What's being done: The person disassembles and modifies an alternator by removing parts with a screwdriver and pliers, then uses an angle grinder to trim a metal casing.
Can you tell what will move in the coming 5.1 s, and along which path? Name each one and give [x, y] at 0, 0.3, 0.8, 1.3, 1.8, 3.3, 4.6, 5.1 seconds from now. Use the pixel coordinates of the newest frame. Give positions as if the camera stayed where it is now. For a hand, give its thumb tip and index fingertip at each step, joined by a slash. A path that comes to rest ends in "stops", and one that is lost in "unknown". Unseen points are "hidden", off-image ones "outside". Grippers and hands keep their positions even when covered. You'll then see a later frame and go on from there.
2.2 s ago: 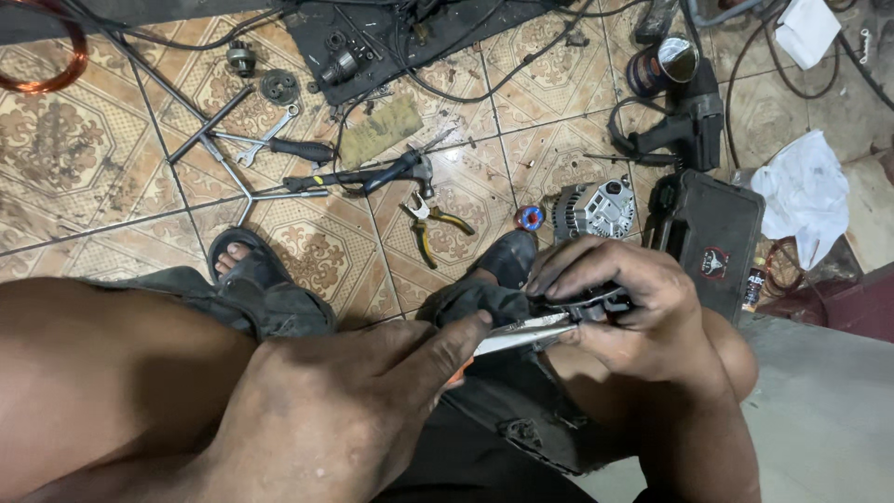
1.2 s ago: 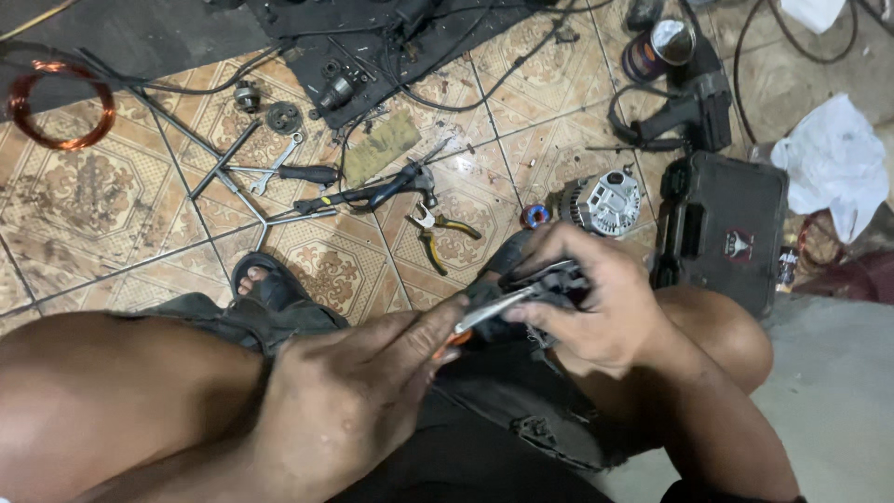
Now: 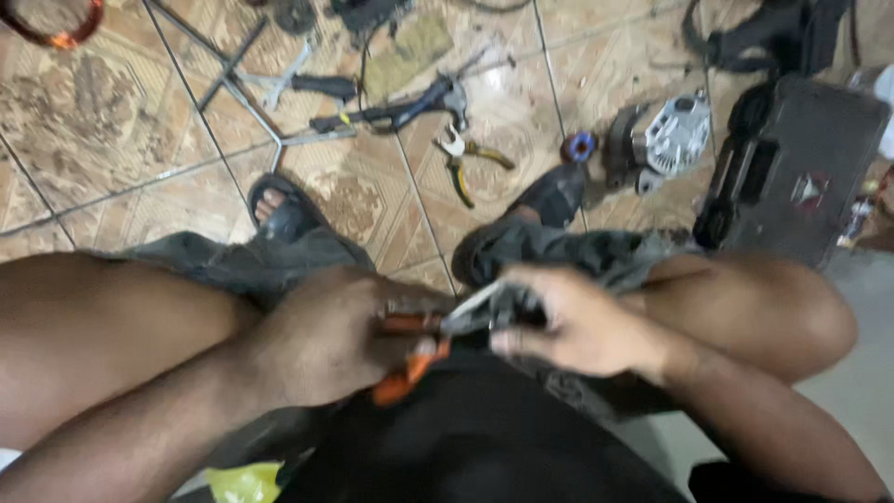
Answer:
orange-handled needle-nose pliers: [441, 327] [453, 321] [472, 332] [500, 330] [507, 323] [485, 320] [494, 331] [526, 328]
black plastic brush holder: [515, 306] [553, 288] [552, 303] [610, 290] [594, 292] [565, 277] [589, 290] [618, 284]
left hand: [423, 343]/[457, 325] [420, 347]/[468, 303] [413, 374]/[469, 305] [476, 355]/[506, 307] [450, 348]/[509, 296] [465, 343]/[492, 281] [458, 355]/[496, 300] [500, 352]/[522, 312]
right hand: [492, 343]/[484, 308] [508, 322]/[526, 295] [487, 342]/[530, 300] [549, 340]/[587, 286] [525, 326]/[579, 290] [510, 323]/[559, 281] [529, 341]/[590, 286] [584, 341]/[605, 278]

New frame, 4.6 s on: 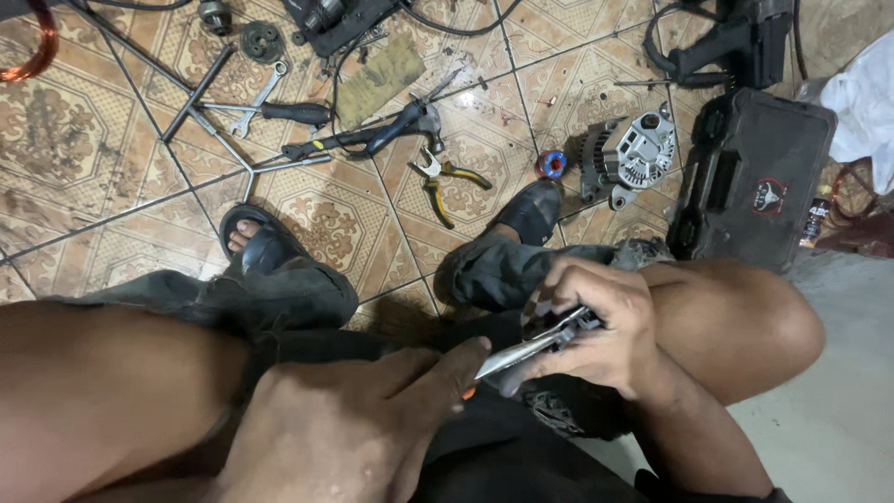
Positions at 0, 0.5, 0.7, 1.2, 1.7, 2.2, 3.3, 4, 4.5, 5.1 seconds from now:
orange-handled needle-nose pliers: [482, 374] [515, 372] [505, 359] [459, 364] [424, 405] [488, 392] [434, 405] [441, 377] [432, 410] [389, 410]
black plastic brush holder: [574, 324] [603, 320] [591, 315] [525, 329] [491, 373] [573, 353] [509, 384] [512, 391] [515, 396] [472, 414]
left hand: [446, 401]/[483, 343] [489, 398]/[510, 356] [474, 383]/[507, 335] [450, 381]/[474, 340] [418, 421]/[435, 390] [475, 407]/[490, 366] [432, 421]/[434, 369] [495, 128]/[502, 112] [454, 162]/[459, 144] outside/[440, 465]
right hand: [518, 380]/[575, 319] [573, 382]/[590, 312] [545, 377]/[579, 317] [485, 375]/[533, 326] [466, 417]/[485, 375] [535, 387]/[549, 337] [482, 402]/[470, 391] [475, 383]/[484, 386] [481, 405]/[496, 413] [446, 400]/[454, 416]

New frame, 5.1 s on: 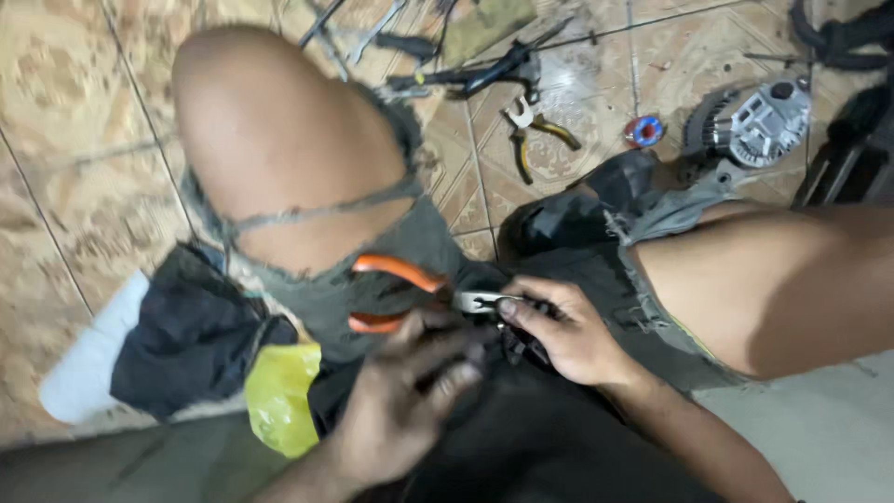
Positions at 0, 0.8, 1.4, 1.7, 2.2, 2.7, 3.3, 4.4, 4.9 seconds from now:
black plastic brush holder: [525, 321] [522, 333] [520, 333] [520, 336] [519, 334] [517, 332] [516, 333] [506, 325] [498, 318]
left hand: [475, 368]/[492, 335] [473, 338]/[475, 320] [469, 332]/[466, 320] [463, 332]/[469, 324] [468, 333]/[468, 326] [465, 327]/[475, 325] [461, 328]/[463, 319] [445, 332]/[463, 315] [449, 334]/[458, 308]
right hand: [502, 301]/[506, 321] [491, 354]/[508, 319] [488, 364]/[507, 324] [488, 366]/[514, 331] [485, 367]/[515, 331] [486, 363]/[508, 333] [482, 363]/[512, 327] [476, 355]/[498, 329] [478, 347]/[493, 323]

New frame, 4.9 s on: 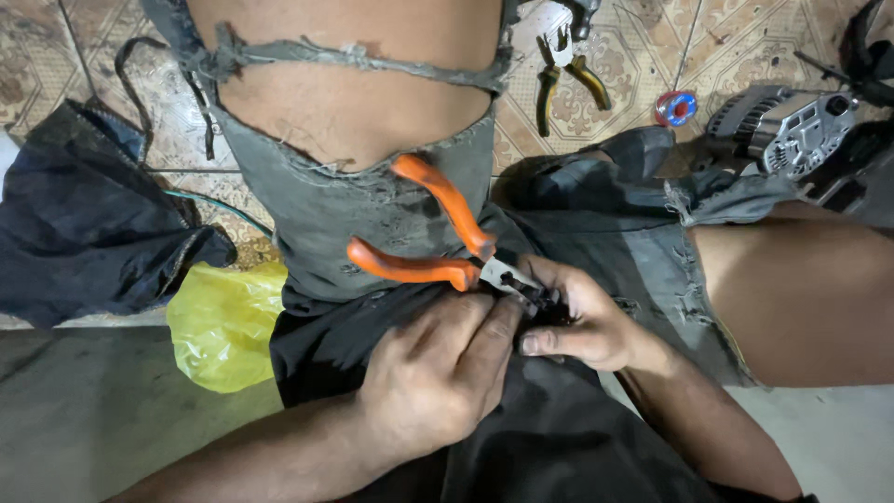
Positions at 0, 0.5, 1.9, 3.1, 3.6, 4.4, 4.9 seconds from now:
orange-handled needle-nose pliers: [479, 265] [457, 271] [459, 263] [459, 228] hidden hidden hidden
black plastic brush holder: [546, 309] [539, 312] [539, 309] [559, 350] [771, 229] [670, 88] [712, 70]
small carbon brush: hidden hidden [526, 298] [542, 354] [779, 196] hidden hidden
left hand: [503, 330]/[517, 298] [502, 324]/[506, 302] [493, 300]/[511, 288] [453, 239]/[456, 233] [446, 167]/[439, 150] [710, 80]/[698, 68] outside
right hand: [524, 343]/[531, 309] [516, 347]/[525, 309] [506, 334]/[530, 303] [537, 357]/[563, 340] [783, 236]/[810, 209] [741, 36]/[731, 70] [796, 30]/[762, 49]

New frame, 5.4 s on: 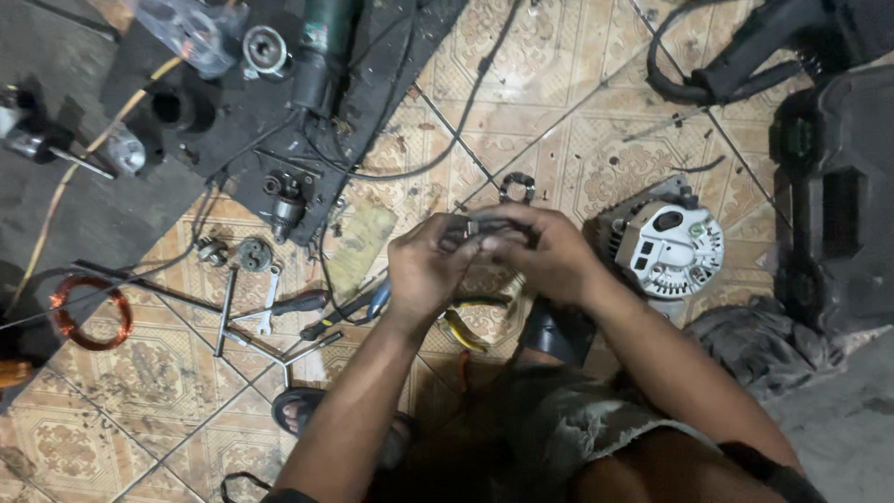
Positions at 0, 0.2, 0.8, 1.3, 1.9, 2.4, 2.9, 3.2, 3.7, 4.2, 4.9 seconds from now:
small carbon brush: [472, 228] [485, 233] [519, 187] hidden hidden hidden outside [359, 6] outside outside [237, 56]
green angle grinder: [324, 46] [324, 46] outside outside outside outside outside [117, 150] [202, 147] [155, 164] [73, 128]
left hand: [490, 240]/[472, 226] [489, 242]/[489, 231] [372, 55]/[323, 45] outside outside [53, 22]/outside [176, 109]/[112, 79] [290, 167]/[231, 120] [348, 190]/[298, 125] [302, 196]/[257, 129] [201, 79]/[201, 91]
right hand: [489, 246]/[481, 215] [494, 242]/[496, 215] [537, 206]/[542, 192] [496, 154]/[438, 174] [219, 231]/[285, 154] [239, 211]/[261, 180] [355, 34]/outside [325, 51]/outside [319, 7]/outside [278, 21]/outside [260, 81]/[223, 19]

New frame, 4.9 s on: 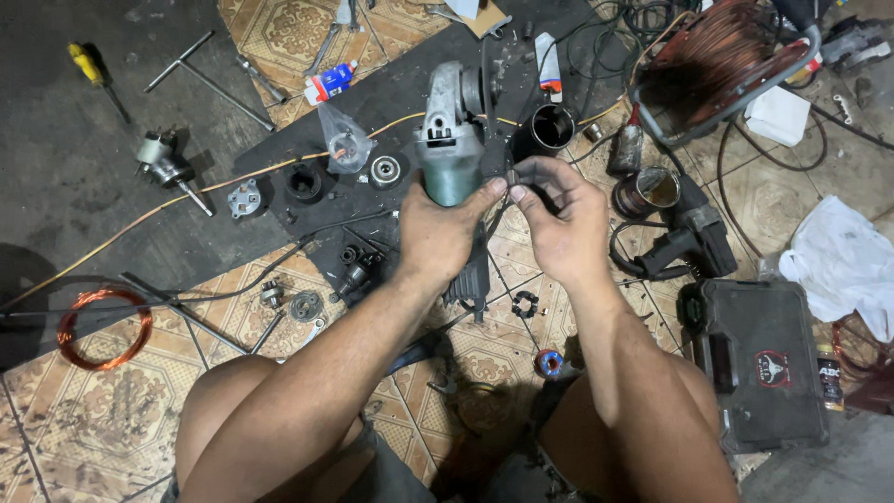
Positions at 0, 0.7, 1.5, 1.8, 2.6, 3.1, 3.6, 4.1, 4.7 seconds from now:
small carbon brush: [511, 177] [547, 166] [535, 170] [536, 172] [534, 173] [534, 176] [538, 169] [533, 174] [531, 176]
green angle grinder: [451, 182] [457, 196] [473, 211] stops
left hand: [511, 182]/[462, 183] [513, 213]/[460, 195] [520, 231]/[476, 209] [519, 235]/[476, 212] [509, 235]/[479, 212] [504, 237]/[474, 221] [509, 230]/[474, 211] [507, 239]/[476, 223] [508, 235]/[471, 215]
right hand: [514, 189]/[517, 164] [547, 176]/[557, 157] [537, 178]/[541, 163] [536, 180]/[540, 164] [535, 180]/[544, 163] [532, 183]/[540, 164] [539, 181]/[543, 165] [533, 182]/[540, 166] [531, 185]/[539, 167]

